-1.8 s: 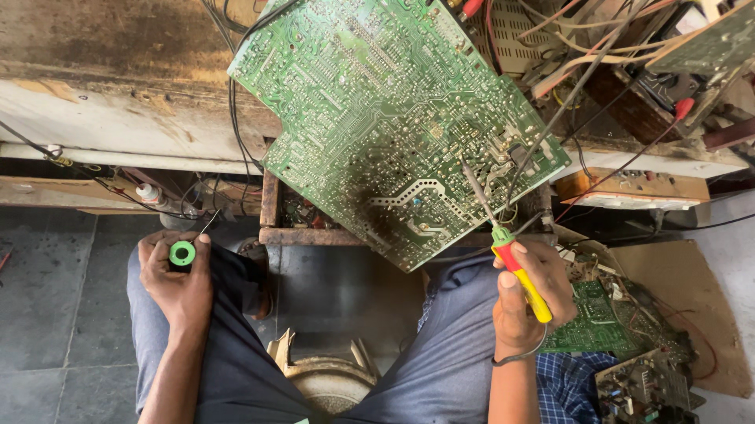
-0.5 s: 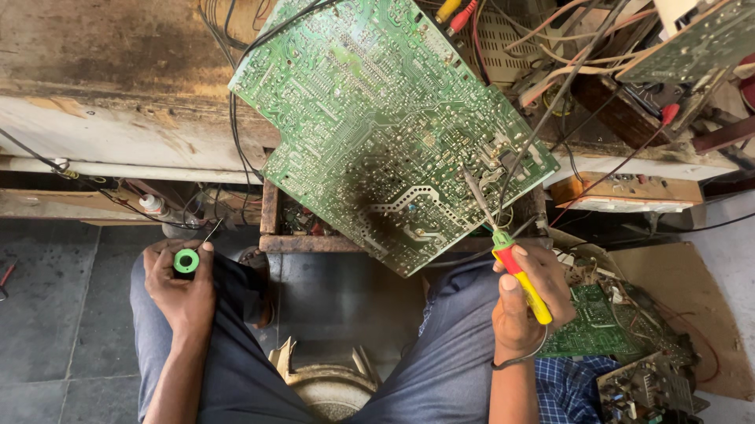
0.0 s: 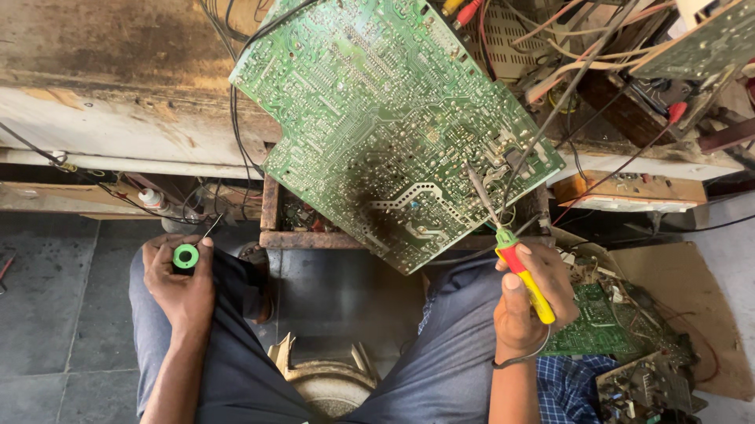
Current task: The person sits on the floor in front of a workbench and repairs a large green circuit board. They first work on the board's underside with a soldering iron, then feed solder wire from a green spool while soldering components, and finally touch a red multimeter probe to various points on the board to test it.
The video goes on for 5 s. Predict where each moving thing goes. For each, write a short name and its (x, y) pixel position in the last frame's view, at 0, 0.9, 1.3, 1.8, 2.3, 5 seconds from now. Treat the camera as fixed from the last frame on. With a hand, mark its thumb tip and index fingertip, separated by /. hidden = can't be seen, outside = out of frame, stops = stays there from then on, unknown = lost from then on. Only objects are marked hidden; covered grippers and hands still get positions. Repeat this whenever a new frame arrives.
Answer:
yellow and red soldering iron: (511, 256) (509, 256) (508, 258) (520, 260) outside hidden
green solder wire spool: (185, 256) (185, 255) (187, 255) (188, 257) (176, 262) (204, 100)
left hand: (208, 242)/(197, 242) (208, 240)/(197, 240) (209, 241)/(199, 241) (211, 241)/(202, 244) (202, 241)/(190, 240) (207, 90)/(147, 28)
right hand: (510, 276)/(521, 248) (508, 278)/(519, 248) (508, 279)/(518, 252) (519, 284)/(529, 257) outside outside

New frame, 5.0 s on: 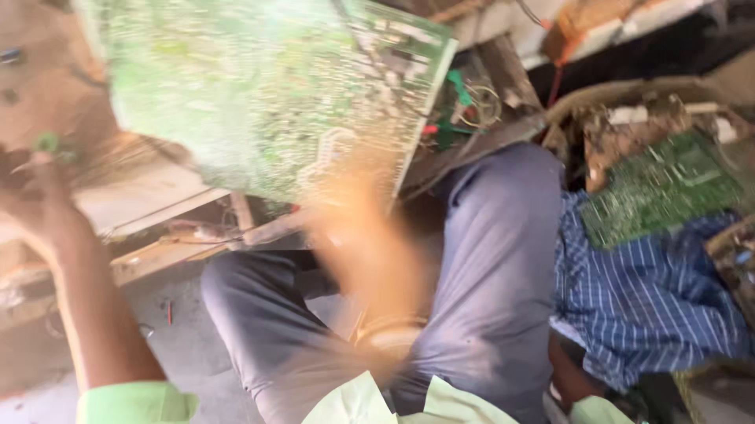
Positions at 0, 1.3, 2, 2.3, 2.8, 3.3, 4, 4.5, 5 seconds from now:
green solder wire spool: (53, 148) (35, 148) stops
black power cord with plug: hidden (536, 327) (530, 312) (410, 312) (434, 333) (469, 259) (459, 239) (448, 237) (434, 236)
left hand: (44, 141)/outside (439, 325)/(468, 286) outside/(256, 406) (87, 370)/(139, 371) (229, 257)/(241, 273) (272, 248)/(278, 248) (280, 239)/(285, 238) stops
right hand: (500, 335)/(505, 334) outside/(523, 376) (648, 232)/(614, 213) (639, 227)/(625, 231) (600, 214)/(587, 230) (586, 92)/(597, 80) (552, 48)/(567, 31) (556, 51)/(558, 37) (511, 86)/(516, 75)

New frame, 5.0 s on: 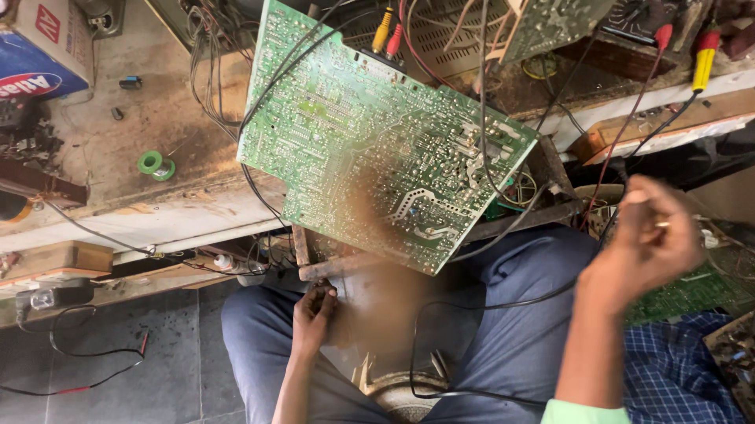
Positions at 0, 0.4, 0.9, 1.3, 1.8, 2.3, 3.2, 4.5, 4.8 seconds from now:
black power cord with plug: (501, 306) (495, 297) (530, 300) (537, 307) (425, 277) stops
red multimeter probe with lead: hidden hidden hidden (605, 202) (612, 241) (607, 268) (436, 396) (397, 297) (437, 275)
left hand: (335, 285)/(337, 285) (333, 288)/(334, 287) (335, 293)/(336, 291) (345, 297)/(344, 293) (423, 346)/(427, 324) (582, 338)/(592, 297) (581, 407)/(600, 377) (478, 364)/(476, 355) (476, 358)/(469, 350)
right hand: (634, 192)/(637, 184) (569, 212)/(571, 201) (622, 212)/(624, 200) (593, 206)/(601, 195) (667, 214)/(657, 209) (657, 187)/(642, 186) outside/(405, 406) (418, 325)/(417, 307) (441, 293)/(441, 279)

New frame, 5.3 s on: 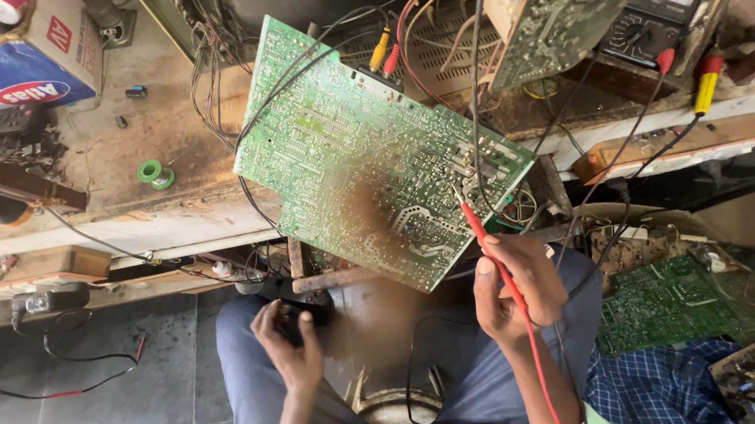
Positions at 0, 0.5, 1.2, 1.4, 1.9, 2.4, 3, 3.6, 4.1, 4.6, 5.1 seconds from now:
red multimeter probe with lead: (479, 230) (460, 224) (453, 225) (452, 223) (450, 222) (449, 220) (446, 221) (448, 222) (455, 221) (458, 223) (462, 224)
left hand: (305, 310)/(270, 299) (334, 314)/(294, 294) stops
right hand: (484, 254)/(491, 238) (466, 244)/(469, 231) (460, 241)/(463, 229) (461, 238)/(462, 226) (457, 243)/(459, 229) (458, 240)/(459, 226) (453, 241)/(456, 226) (456, 240)/(457, 228) (463, 240)/(465, 229) (468, 249)/(473, 234) (469, 248)/(480, 238)

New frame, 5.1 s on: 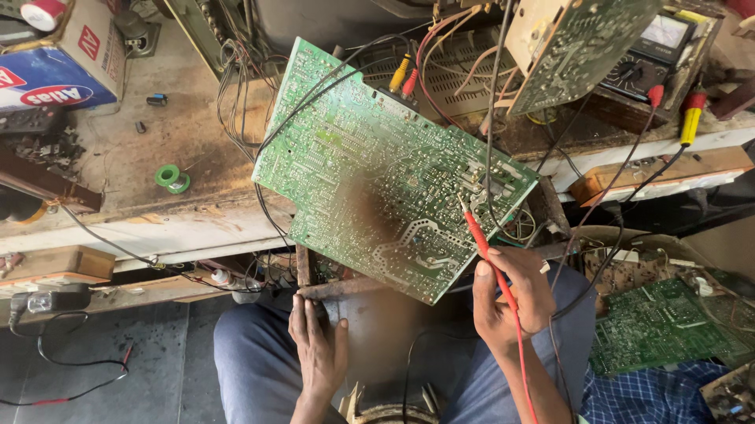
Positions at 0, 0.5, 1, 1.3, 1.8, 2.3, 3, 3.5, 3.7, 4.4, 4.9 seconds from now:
red multimeter probe with lead: (479, 237) (480, 240) (492, 257) (497, 257) (493, 252) (493, 253) (491, 252) (488, 249) stops
right hand: (484, 259)/(496, 250) (483, 262)/(494, 252) (493, 294)/(498, 267) (494, 293)/(501, 270) (487, 285)/(496, 268) (487, 285)/(496, 266) (483, 281)/(493, 264) (480, 279)/(491, 263) (481, 278)/(492, 263) (482, 280)/(491, 266) (481, 291)/(488, 267)

